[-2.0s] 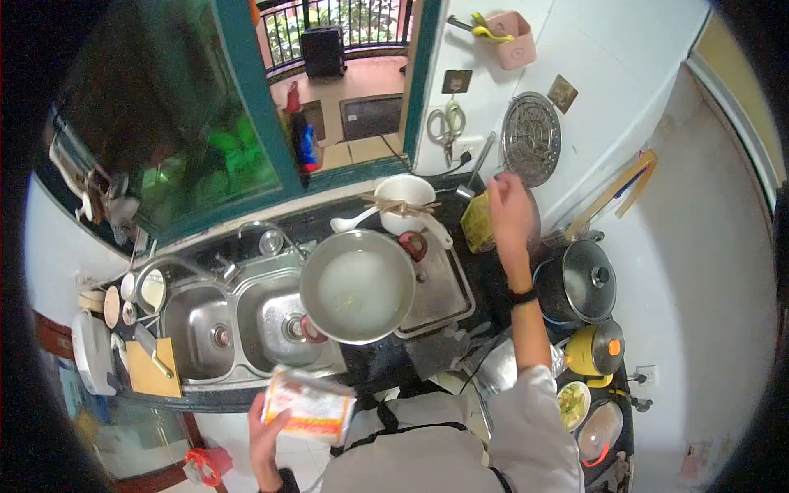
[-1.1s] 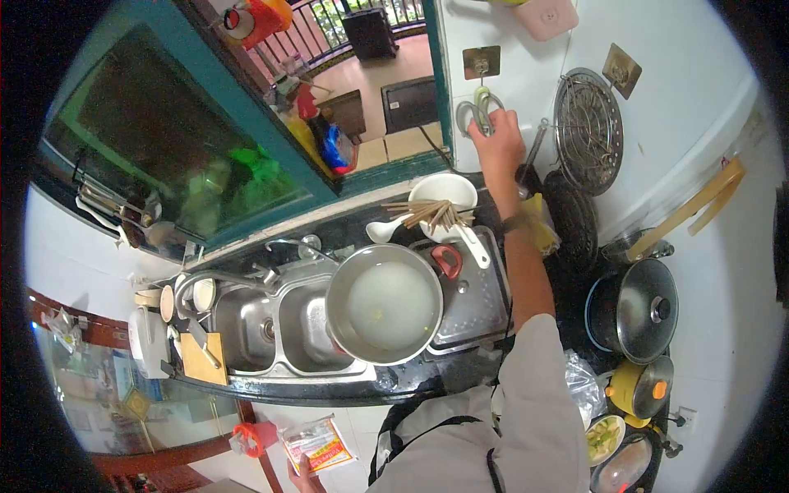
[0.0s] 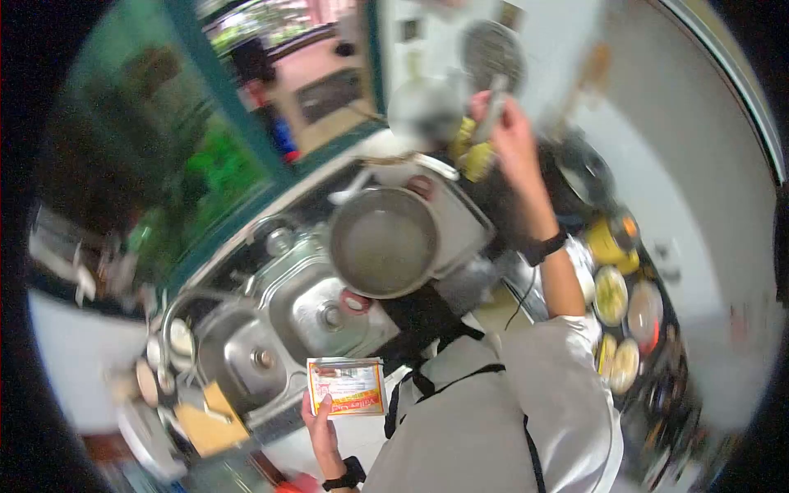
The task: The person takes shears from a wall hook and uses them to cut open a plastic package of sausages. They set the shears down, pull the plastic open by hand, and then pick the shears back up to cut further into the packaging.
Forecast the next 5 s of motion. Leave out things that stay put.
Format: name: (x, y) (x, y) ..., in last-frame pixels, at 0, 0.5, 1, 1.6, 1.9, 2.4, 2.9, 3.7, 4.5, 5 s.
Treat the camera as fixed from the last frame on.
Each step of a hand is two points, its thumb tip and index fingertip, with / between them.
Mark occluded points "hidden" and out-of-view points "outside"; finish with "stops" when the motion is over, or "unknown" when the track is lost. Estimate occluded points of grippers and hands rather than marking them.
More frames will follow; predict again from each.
grey-handled kitchen shears: (489, 116) (572, 431) outside (660, 476) (651, 462) (666, 465) (679, 466) (668, 460) (669, 461) (657, 465)
plastic sausage package with red and yellow label: (346, 386) (374, 412) (572, 465) (618, 448) (611, 441) (608, 416) (620, 432) stops
left hand: (328, 400)/(312, 391) (345, 408)/(355, 388) (575, 460)/(574, 445) (623, 436)/(620, 430) (618, 435)/(617, 427) (615, 419)/(603, 394) (612, 437)/(611, 419) (619, 434)/(613, 416) stops
right hand: (481, 109)/(476, 103) (552, 411)/(564, 388) outside (667, 482)/(666, 474) (656, 443)/(652, 433) (643, 465)/(637, 456) (684, 457)/(682, 448) (654, 473)/(664, 454) (660, 474)/(662, 456) (647, 471)/(654, 461)

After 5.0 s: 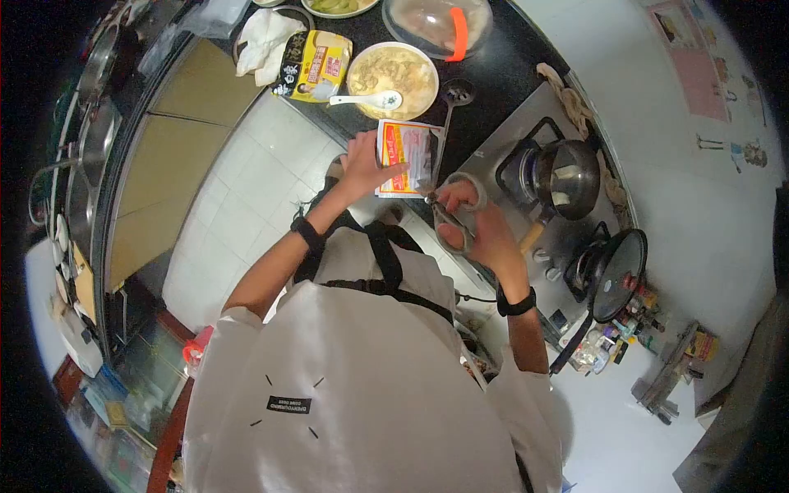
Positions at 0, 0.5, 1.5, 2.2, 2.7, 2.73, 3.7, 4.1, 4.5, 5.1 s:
grey-handled kitchen shears: (445, 207) (445, 185) (447, 183) (446, 179) (445, 206) (446, 208) (431, 174) (444, 175) stops
left hand: (407, 169)/(380, 136) (404, 169)/(382, 136) (404, 166)/(383, 140) (404, 169)/(384, 145) (402, 170)/(384, 145) (403, 170)/(385, 145) (400, 167)/(380, 135) (429, 139)/(423, 104) (487, 145)/(491, 132) (484, 152)/(494, 143)
right hand: (441, 226)/(456, 208) (447, 197)/(453, 180) (434, 186)/(448, 172) (442, 169)/(445, 169) (436, 204)/(449, 198) (433, 212)/(448, 202) (410, 204)/(442, 153) (412, 176)/(443, 143) (407, 181)/(437, 132) (420, 170)/(439, 140)

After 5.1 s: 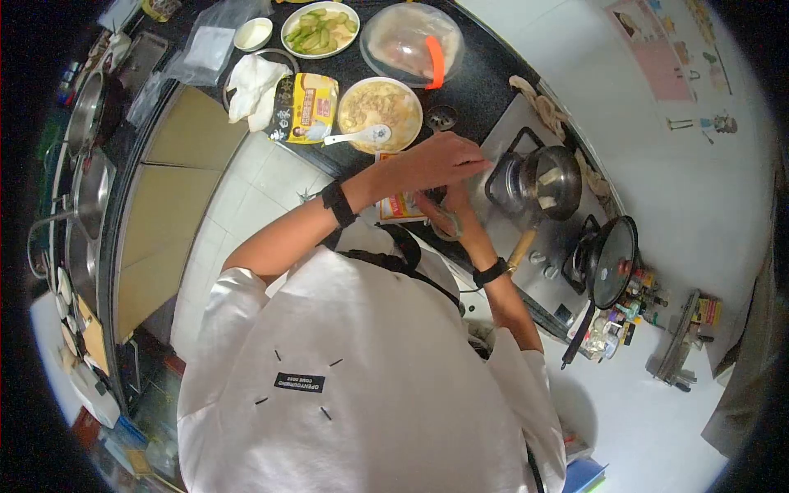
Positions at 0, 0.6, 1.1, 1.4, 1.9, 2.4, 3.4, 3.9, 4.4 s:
left hand: (475, 174)/(482, 164) (461, 187)/(488, 164) (445, 205)/(489, 174) (452, 197)/(489, 177) (478, 181)/(475, 163) (470, 173)/(456, 168) (472, 188)/(455, 182) (474, 187)/(453, 177) (471, 173)/(452, 166)
right hand: (417, 198)/(431, 167) (427, 200)/(434, 168) (425, 194)/(436, 175) (429, 189)/(445, 168) (416, 209)/(454, 178) (444, 219)/(451, 211) (458, 249)/(463, 246) (461, 249)/(469, 245) (464, 230)/(471, 224)

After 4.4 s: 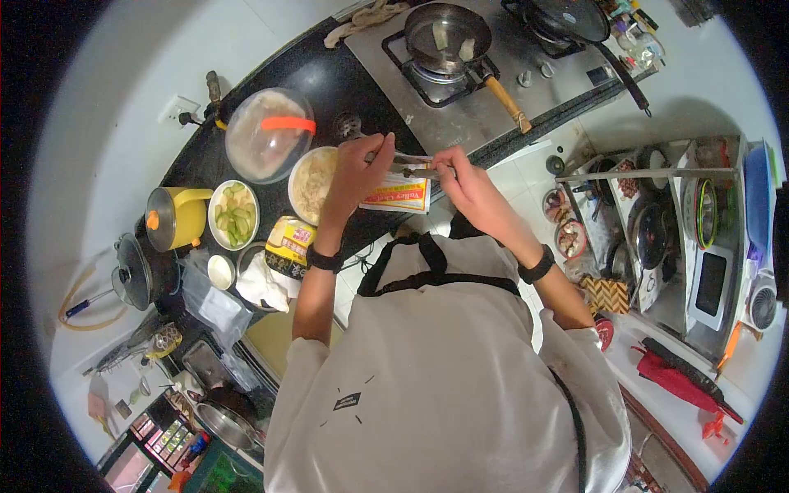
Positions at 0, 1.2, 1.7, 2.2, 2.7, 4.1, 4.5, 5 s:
grey-handled kitchen shears: (411, 171) (393, 165) (387, 164) (388, 161) (408, 162) (380, 166) (377, 164) (377, 160)
left hand: (392, 140)/(380, 155) (361, 128)/(364, 156) (373, 143)/(376, 162) (370, 136)/(375, 154) (367, 114)/(369, 134) (341, 130)/(345, 153) (356, 126)/(352, 148) (366, 132)/(364, 151)
right hand: (443, 172)/(442, 160) (415, 157)/(418, 146) (396, 161)/(404, 148) (394, 148)/(398, 136) (459, 138)/(463, 125) (415, 151)/(415, 144) (402, 148)/(401, 138) (390, 143)/(393, 132)

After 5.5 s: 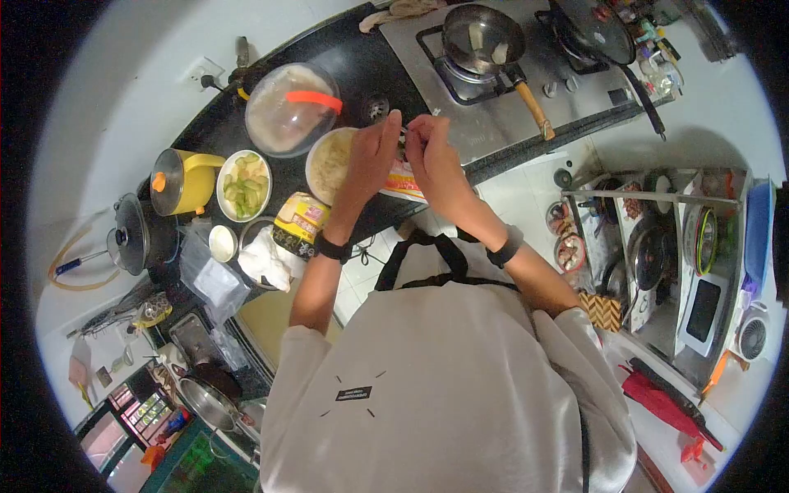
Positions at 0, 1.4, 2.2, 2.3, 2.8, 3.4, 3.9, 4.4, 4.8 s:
grey-handled kitchen shears: (403, 144) (427, 155) (424, 156) (423, 155) (431, 158) (431, 157) (419, 157) stops
left hand: (397, 118)/(391, 137) (383, 117)/(382, 142) (402, 120)/(395, 143) (407, 121)/(397, 144) (394, 123)/(395, 142) (385, 121)/(393, 141) (381, 122)/(382, 145) (377, 123)/(380, 147) (371, 124)/(382, 140)
right hand: (409, 137)/(421, 124) (469, 147)/(476, 135) (455, 148)/(461, 134) (448, 146)/(455, 131) (477, 147)/(479, 138) (482, 145)/(485, 137) (456, 145)/(464, 132) (456, 143)/(465, 129) (447, 139)/(456, 126)

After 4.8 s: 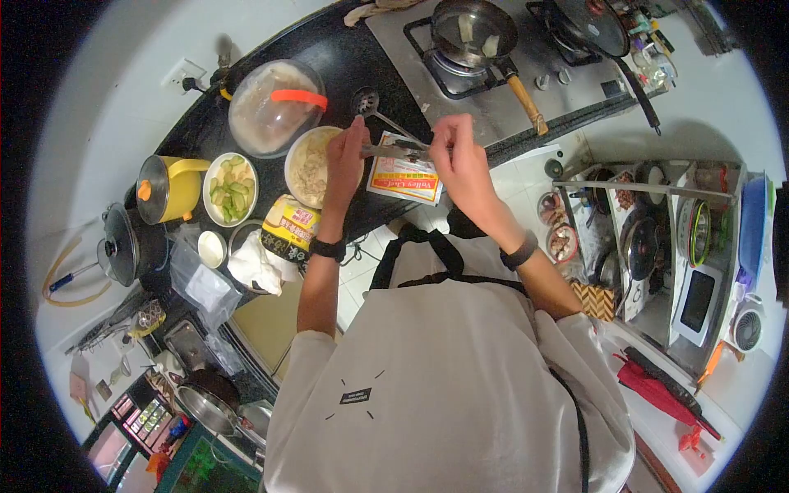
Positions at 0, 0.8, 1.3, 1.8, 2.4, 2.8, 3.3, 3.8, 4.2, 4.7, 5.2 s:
grey-handled kitchen shears: (403, 153) (388, 149) (388, 151) (385, 149) (394, 135) (398, 130) (418, 140) (403, 160) (381, 151) (355, 158) (386, 147)
left hand: (358, 123)/(369, 139) (353, 117)/(355, 144) (349, 123)/(363, 141) (346, 153)/(345, 156) (412, 181)/(396, 164) (413, 181)/(398, 165) (414, 182)/(399, 168) (415, 185)/(404, 176) (414, 182)/(405, 171) (413, 182)/(402, 171) (415, 181)/(406, 179)
right hand: (438, 137)/(447, 125) (407, 142)/(411, 141) (409, 143)/(413, 139) (418, 143)/(421, 143) (449, 110)/(444, 116) (466, 106)/(459, 111) (491, 132)/(482, 133) (457, 167)/(450, 168) (420, 146)/(420, 147) (382, 161)/(381, 161) (433, 132)/(428, 135)

